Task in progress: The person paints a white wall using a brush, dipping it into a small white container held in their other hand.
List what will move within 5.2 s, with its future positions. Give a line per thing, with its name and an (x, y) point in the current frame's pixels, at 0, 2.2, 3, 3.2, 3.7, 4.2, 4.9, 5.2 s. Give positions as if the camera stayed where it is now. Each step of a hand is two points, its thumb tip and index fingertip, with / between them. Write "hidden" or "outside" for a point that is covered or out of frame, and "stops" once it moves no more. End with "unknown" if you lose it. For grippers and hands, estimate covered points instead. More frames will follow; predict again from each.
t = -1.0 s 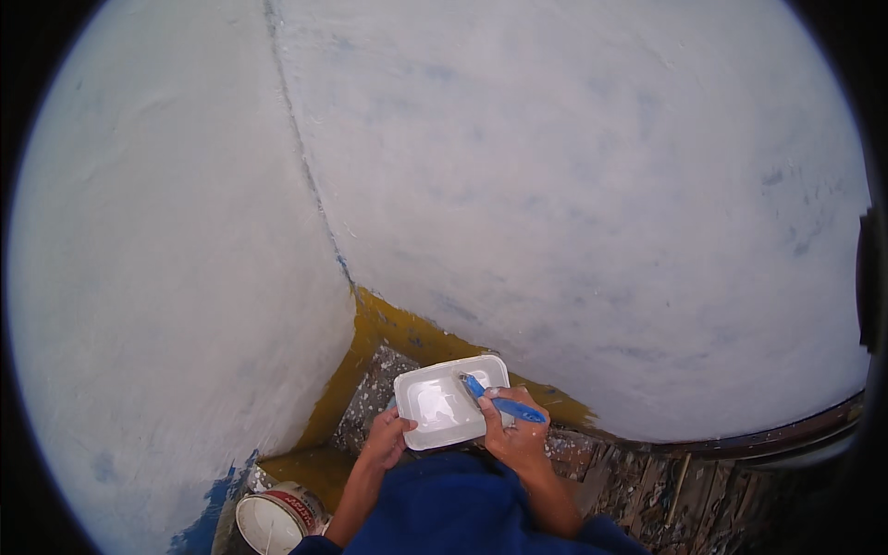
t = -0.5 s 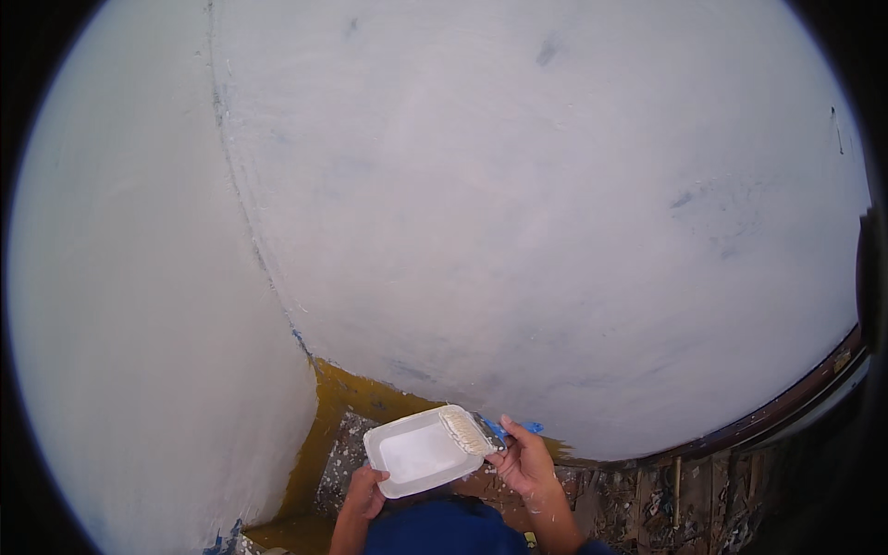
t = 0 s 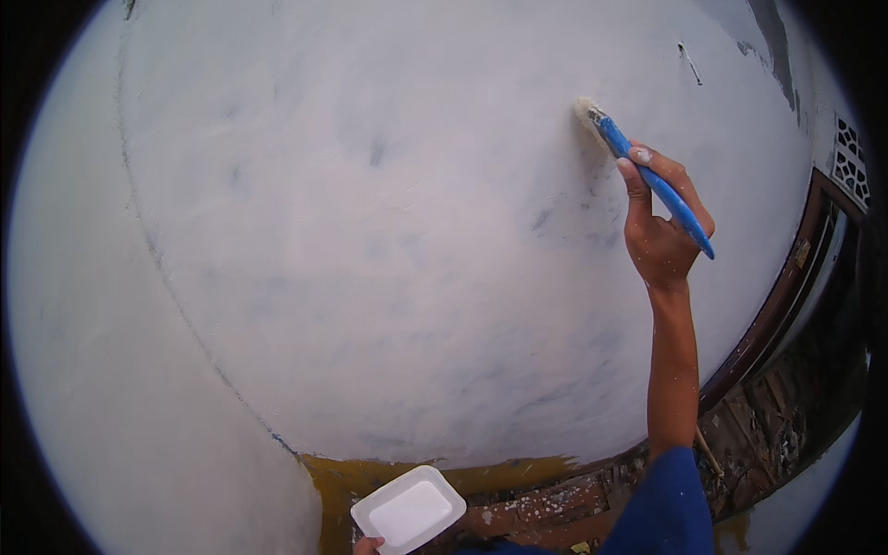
paintbrush with blue handle: (627, 155) (495, 443) (477, 473) (487, 461) (586, 345) (472, 396) (530, 386) (661, 224)
small white rectangular paint container: (408, 511) (401, 508) (441, 501) (444, 501) (439, 501) (432, 501) (426, 502) (422, 502)
left hand: (379, 535)/(384, 522) (378, 536)/(377, 522) (418, 529)/(420, 514) (416, 530)/(420, 516) (409, 531)/(411, 509) (405, 526)/(407, 509) (397, 523)/(396, 509) (392, 525)/(394, 509)
right hand: (622, 182)/(633, 171) (499, 455)/(500, 446) (472, 476)/(476, 467) (497, 448)/(495, 449) (608, 343)/(606, 333) (481, 404)/(478, 400) (543, 396)/(540, 395) (665, 228)/(669, 221)

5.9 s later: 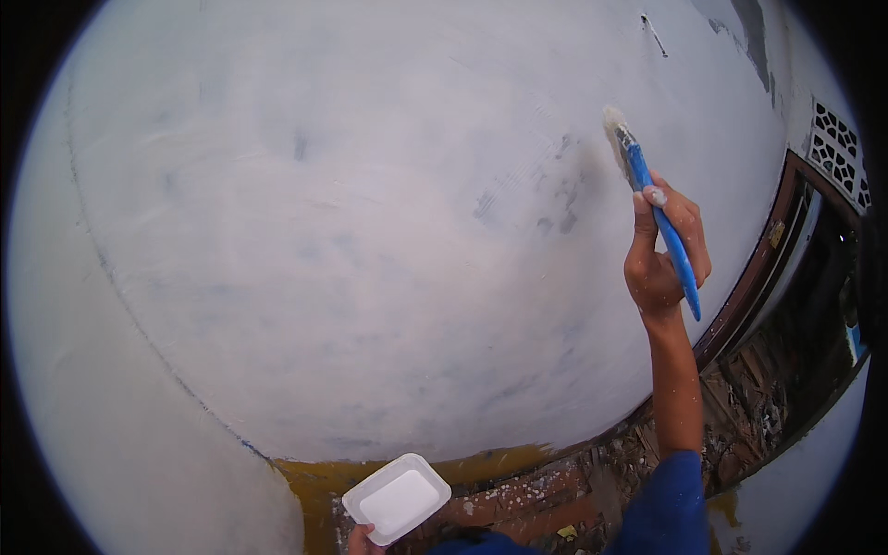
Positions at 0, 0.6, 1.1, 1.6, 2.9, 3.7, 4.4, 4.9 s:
paintbrush with blue handle: (642, 183) (458, 335) (491, 388) (594, 283) (427, 486) (457, 469) (388, 435) (417, 360)
small white rectangular paint container: (397, 498) (390, 507) (391, 502) (397, 502) (419, 502) (418, 503) (379, 511) (371, 512)
left hand: (371, 523)/(369, 508) (364, 530)/(364, 518) (365, 524)/(369, 511) (372, 529)/(372, 514) (396, 529)/(399, 515) (390, 530)/(398, 514) (360, 543)/(359, 520) (351, 538)/(347, 519)
right hand: (639, 193)/(649, 187) (467, 350)/(468, 342) (509, 397)/(503, 396) (594, 296)/(593, 291) (428, 489)/(432, 482) (470, 451)/(464, 455) (395, 445)/(387, 443) (422, 379)/(415, 374)

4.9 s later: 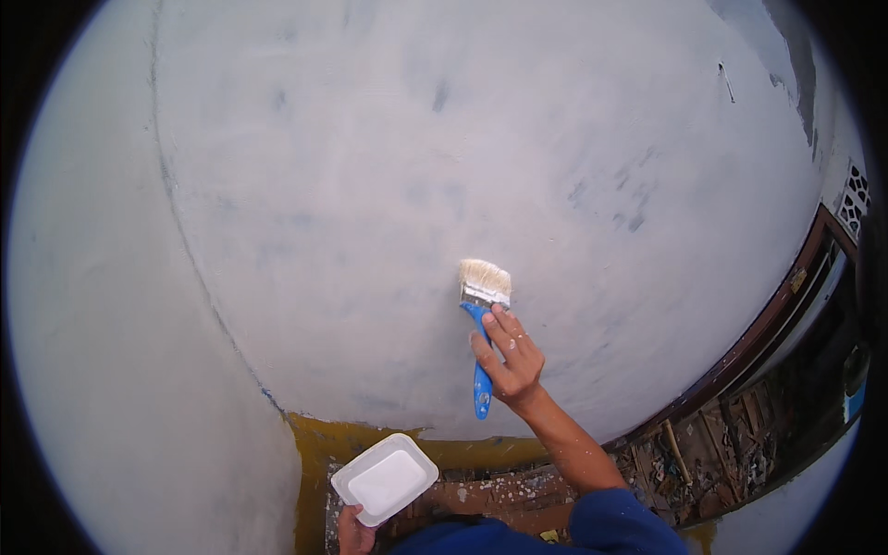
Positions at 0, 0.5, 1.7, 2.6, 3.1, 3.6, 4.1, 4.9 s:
paintbrush with blue handle: (481, 322) (587, 144) outside (421, 458) (437, 442) (480, 389) (394, 236) (374, 362)
left hand: (361, 503)/(357, 484) (343, 505)/(348, 491) (344, 507)/(345, 490) (361, 507)/(368, 492) (372, 502)/(377, 487) (369, 503)/(376, 487) (366, 504)/(365, 488) (357, 503)/(356, 488)
right hand: (483, 342)/(478, 335) (586, 174)/(586, 169) outside (421, 463)/(424, 456) (437, 438)/(442, 432) (501, 378)/(499, 372) (393, 251)/(393, 245) (380, 370)/(367, 362)

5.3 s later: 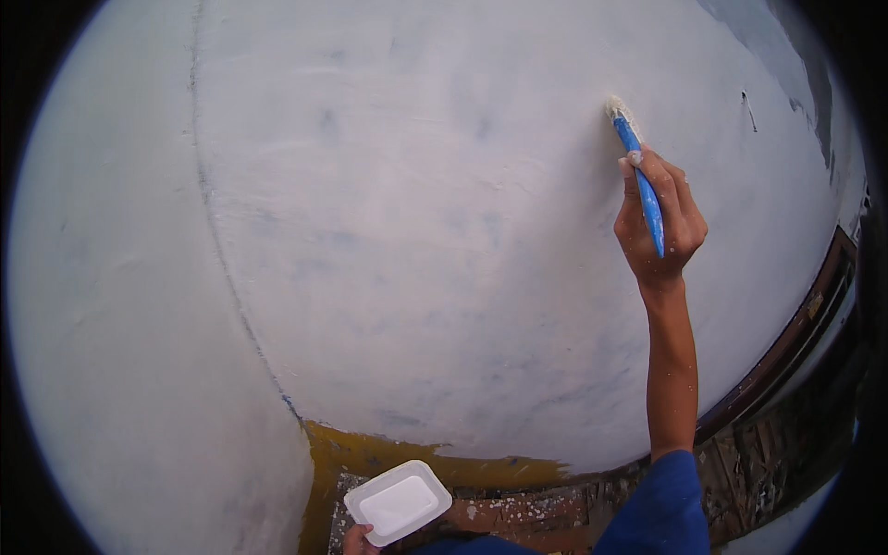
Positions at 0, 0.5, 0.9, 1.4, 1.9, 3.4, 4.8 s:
paintbrush with blue handle: (635, 157) (455, 444) (436, 492) (527, 437) (466, 433) (581, 384) (509, 451)
small white rectangular paint container: (397, 502) (398, 499) (420, 502) (424, 497) (415, 491) (411, 496) (454, 491)
left hand: (372, 525)/(369, 502) (370, 523)/(376, 506) (392, 526)/(396, 510) (394, 520)/(400, 505) (387, 516)/(391, 498) (379, 519)/(385, 501) (423, 513)/(426, 500)
right hand: (632, 166)/(635, 159) (458, 452)/(461, 442) (443, 497)/(444, 491) (539, 430)/(540, 428) (472, 444)/(468, 437) (584, 392)/(584, 385) (509, 451)/(512, 444)

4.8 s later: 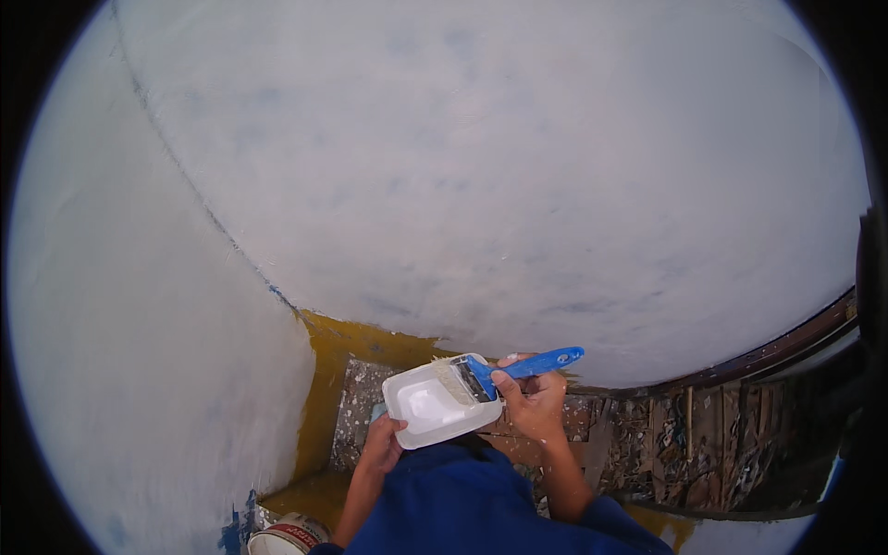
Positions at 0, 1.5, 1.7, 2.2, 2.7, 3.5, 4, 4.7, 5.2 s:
paintbrush with blue handle: (497, 373) (527, 344) (723, 280) (635, 309) (531, 337) (802, 236) (631, 337) (554, 369) (466, 399)
small white rectangular paint container: (441, 401) (415, 397) (410, 399) (413, 394) (416, 389) (414, 388) (426, 395) (424, 399) (444, 398)
left hand: (403, 423)/(412, 407) (377, 419)/(389, 399) (374, 422)/(384, 403) (375, 417)/(386, 395) (377, 412)/(387, 390) (377, 411)/(388, 388) (387, 416)/(399, 395) (387, 421)/(397, 398) (406, 421)/(415, 404)
right hand: (497, 374)/(502, 364) (524, 359)/(523, 350) (697, 284)/(702, 286) (632, 322)/(634, 318) (550, 347)/(543, 342) (781, 249)/(789, 248) (629, 354)/(630, 342) (552, 384)/(556, 374) (468, 404)/(474, 396)

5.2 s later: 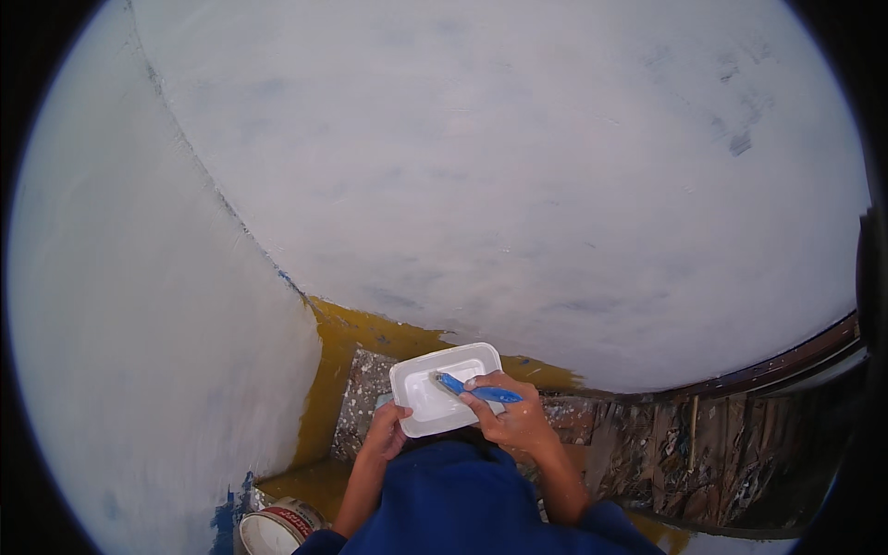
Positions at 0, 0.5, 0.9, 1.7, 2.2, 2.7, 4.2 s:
paintbrush with blue handle: (466, 390) (478, 384) (493, 384) (617, 228) (426, 306) (457, 238) (514, 330)
small white rectangular paint container: (447, 390) (439, 392) (438, 390) (416, 390) (385, 388) (382, 386) (383, 394)
left hand: (407, 411)/(417, 395) (402, 412)/(414, 398) (400, 409)/(414, 397) (375, 413)/(390, 394) (349, 412)/(365, 393) (346, 410)/(359, 389) (348, 420)/(361, 396)
right hand: (468, 395)/(474, 387) (479, 385)/(485, 377) (510, 378)/(506, 378) (633, 252)/(645, 232) (435, 316)/(423, 302) (459, 265)/(452, 253) (516, 345)/(510, 336)

